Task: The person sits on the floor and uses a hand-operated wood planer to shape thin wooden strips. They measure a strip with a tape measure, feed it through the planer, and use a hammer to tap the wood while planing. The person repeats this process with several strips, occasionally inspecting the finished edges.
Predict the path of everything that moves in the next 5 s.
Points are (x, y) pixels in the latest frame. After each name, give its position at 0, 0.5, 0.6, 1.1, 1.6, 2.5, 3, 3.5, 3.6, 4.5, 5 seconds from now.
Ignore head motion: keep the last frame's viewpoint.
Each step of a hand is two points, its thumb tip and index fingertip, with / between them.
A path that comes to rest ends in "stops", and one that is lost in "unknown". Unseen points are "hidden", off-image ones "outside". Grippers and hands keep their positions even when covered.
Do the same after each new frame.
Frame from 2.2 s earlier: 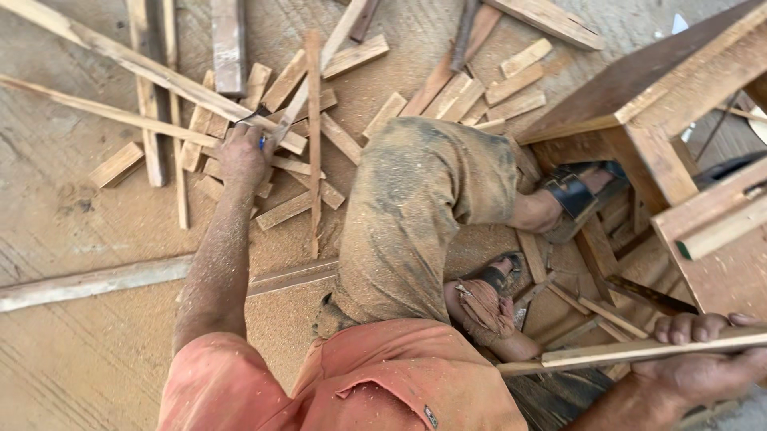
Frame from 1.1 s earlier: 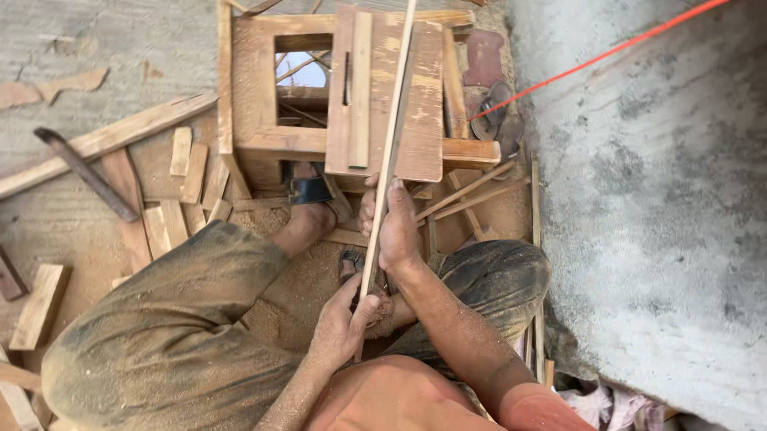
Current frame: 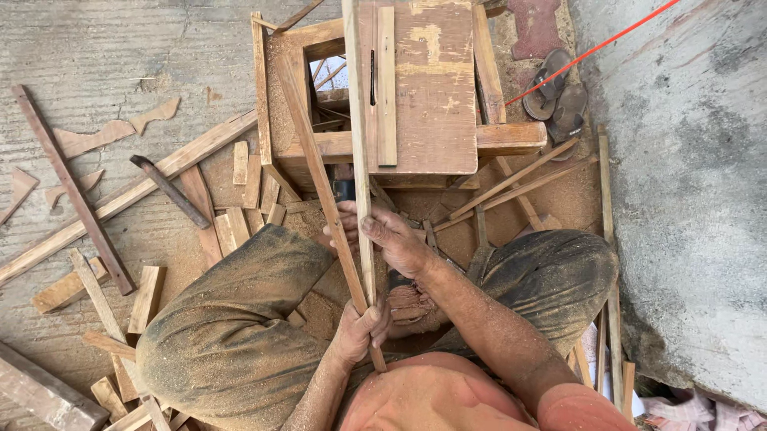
long pale wooden strip: (360, 150) (318, 140) (298, 142) (101, 170) (174, 184) (203, 188) stops
reddish-brown wooden strip: (330, 210) (302, 198) (269, 200) (83, 215) (136, 266) (64, 404) (58, 428) (54, 420) stops
blue and white tape measure: hidden hidden hidden outside outside outside outside outside outside (266, 399) (266, 399)
left hand: (374, 310)/(376, 316) (379, 298)/(373, 281) (360, 289)/(356, 275) (135, 258)/(143, 256) (236, 301)/(214, 299) (250, 342)/(248, 338) (250, 345)/(248, 348) outside outside outside outside
right hand: (367, 219)/(339, 206) (335, 227)/(317, 207) (326, 236)/(311, 207) (401, 245)/(394, 226) (391, 259)/(384, 244) (350, 270)/(341, 258) (348, 272)/(338, 261) (352, 273)/(344, 260) (351, 274)/(343, 261) (361, 274)/(352, 262) (358, 268)/(349, 257)

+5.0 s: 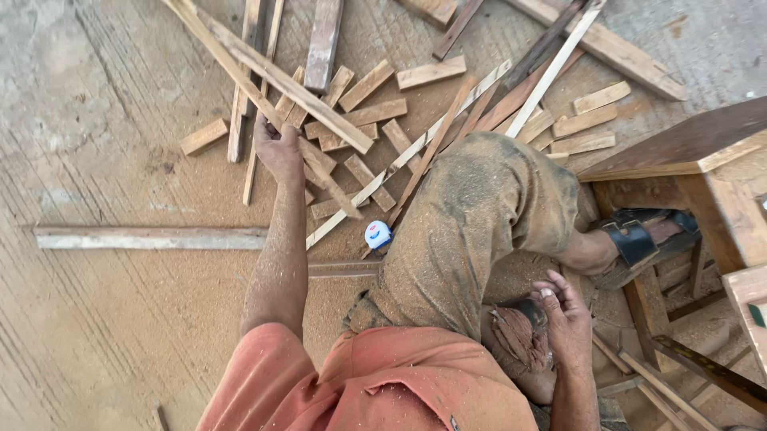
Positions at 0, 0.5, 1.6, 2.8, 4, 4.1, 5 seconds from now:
thin tan wooden strip: (264, 108) (441, 39) (720, 321) (686, 300) (705, 308) stops
left hand: (289, 121)/(274, 102) (453, 135)/(449, 100) (682, 338)/(694, 313) (666, 327)/(672, 304) (675, 335)/(684, 308) stops
right hand: (546, 292)/(550, 274) (555, 312)/(564, 290) (766, 372)/outside outside outside outside outside

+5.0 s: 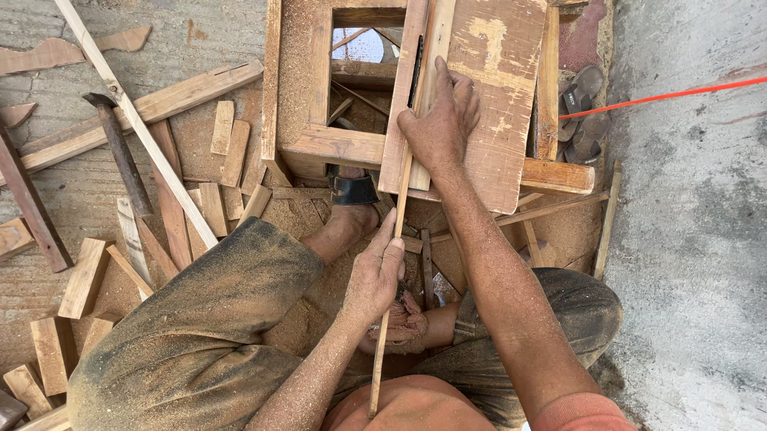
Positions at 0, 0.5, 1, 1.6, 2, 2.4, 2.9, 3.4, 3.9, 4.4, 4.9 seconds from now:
thin tan wooden strip: (404, 186) (403, 187) (396, 193) (397, 199) (396, 204) (394, 205) (399, 199) (398, 201) (330, 162) (308, 125) (343, 81)
left hand: (400, 242)/(390, 211) (400, 240)/(389, 211) (403, 252)/(384, 219) (384, 297)/(367, 258) (389, 297)/(375, 258) (384, 297)/(372, 261) (394, 296)/(376, 258) (394, 298)/(374, 259) (328, 257)/(303, 221) (309, 214)/(279, 182) (436, 202)/(396, 150)
right hand: (408, 123)/(445, 60) (408, 121)/(445, 59) (409, 107)/(444, 58) (436, 107)/(437, 62) (431, 110)/(431, 68) (430, 111)/(429, 72) (434, 111)/(430, 76) (433, 110)/(428, 77) (438, 108)/(434, 72) (454, 85)/(448, 54) (457, 48)/(463, 23)

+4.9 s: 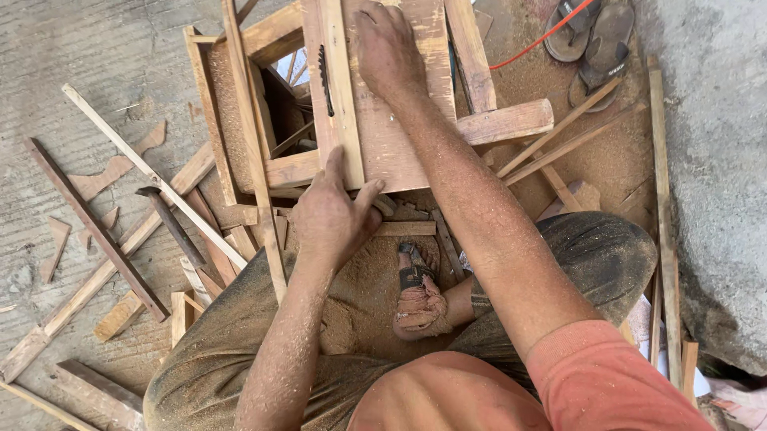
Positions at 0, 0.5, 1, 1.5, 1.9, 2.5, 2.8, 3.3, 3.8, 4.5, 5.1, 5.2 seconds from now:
short wooden guide slat with green end: (343, 91) (343, 94) (341, 82) (345, 83) (338, 84) (337, 89) (340, 96) (340, 86) (342, 85) (335, 78) stops
left hand: (382, 188)/(334, 153) (370, 176)/(333, 130) (367, 176)/(330, 128) (383, 173)/(321, 123) (360, 173)/(332, 121) (365, 173)/(331, 119) (382, 181)/(326, 125) (362, 173)/(331, 123) (377, 181)/(331, 130) (353, 167)/(347, 139) (356, 159)/(347, 161) (348, 168)/(340, 165)
right hand: (356, 32)/(352, 5) (370, 39)/(356, 15) (363, 43)/(352, 17) (361, 37)/(353, 14) (355, 55)/(349, 24) (349, 51)/(348, 18) (360, 54)/(349, 24) (359, 80)/(350, 45) (355, 76)/(345, 40) (372, 167)/(367, 129) (367, 157)/(379, 153) (371, 157)/(381, 158)

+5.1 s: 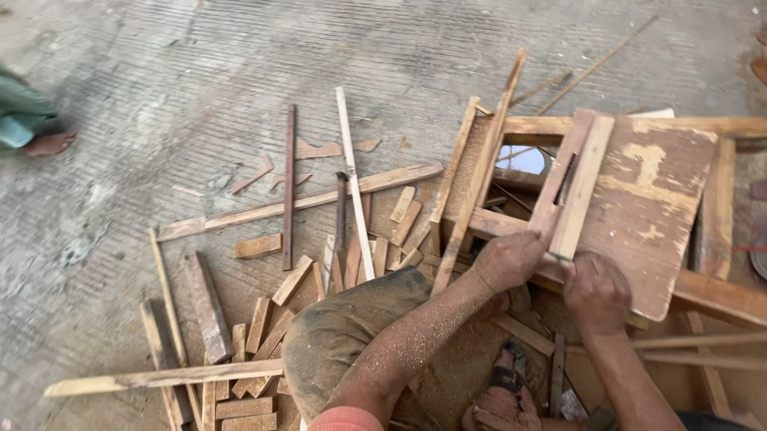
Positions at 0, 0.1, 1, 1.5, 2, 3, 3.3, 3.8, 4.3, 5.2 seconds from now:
short wooden guide slat with green end: (581, 189) (583, 189) (605, 188) (568, 334) (578, 358) (612, 370) (599, 361) (626, 351) (619, 333) (619, 346)
weathered grey-white wooden strip: hidden hidden hidden hidden hidden hidden hidden (306, 359) (342, 268) (342, 268)
left hand: (548, 257)/(538, 253) (544, 260)/(539, 254) (584, 254)/(575, 249) (515, 420)/(515, 387) outside outside outside (294, 421)/(292, 422) (336, 423)/(335, 423) (286, 363)/(284, 352)
right hand: (563, 261)/(575, 265) (568, 264)/(574, 270) (583, 279)/(575, 275) (528, 380)/(531, 348) (582, 401)/(545, 359) (651, 405)/(577, 352) (620, 400)/(572, 364) (648, 373)/(618, 362) (642, 378)/(613, 365) (632, 395)/(600, 381)

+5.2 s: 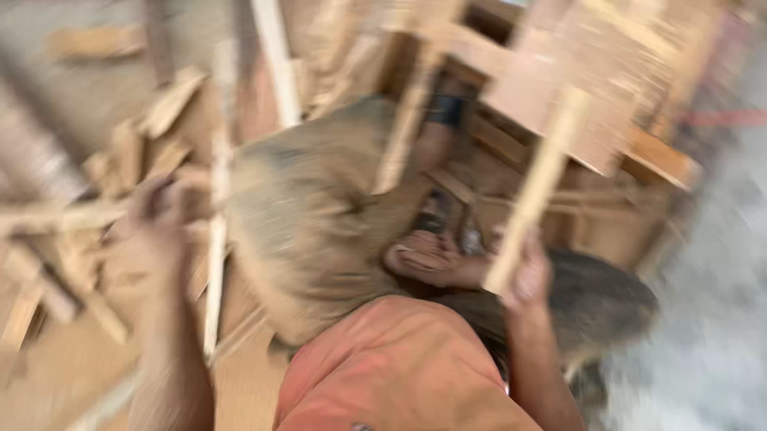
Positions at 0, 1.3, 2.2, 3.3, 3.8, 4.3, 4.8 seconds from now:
short wooden guide slat with green end: (538, 189) (521, 216) (508, 219) (504, 206) (503, 207) (501, 205) (524, 188)
hammer with dark wooden handle: hidden outside hidden (561, 205) (564, 190) (544, 198) (527, 213)
left hand: (182, 195)/(176, 181) (278, 43)/(265, 37) (200, 37)/(207, 30) (463, 226)/(456, 202) (457, 224)/(464, 197) (445, 221)/(449, 186) (456, 263)/(446, 242)
right hand: (536, 229)/(511, 218) (525, 245)/(503, 231) (503, 250)/(486, 230) (501, 244)/(474, 228) (499, 245)/(473, 227) (497, 243)/(469, 227) (508, 237)/(488, 210)

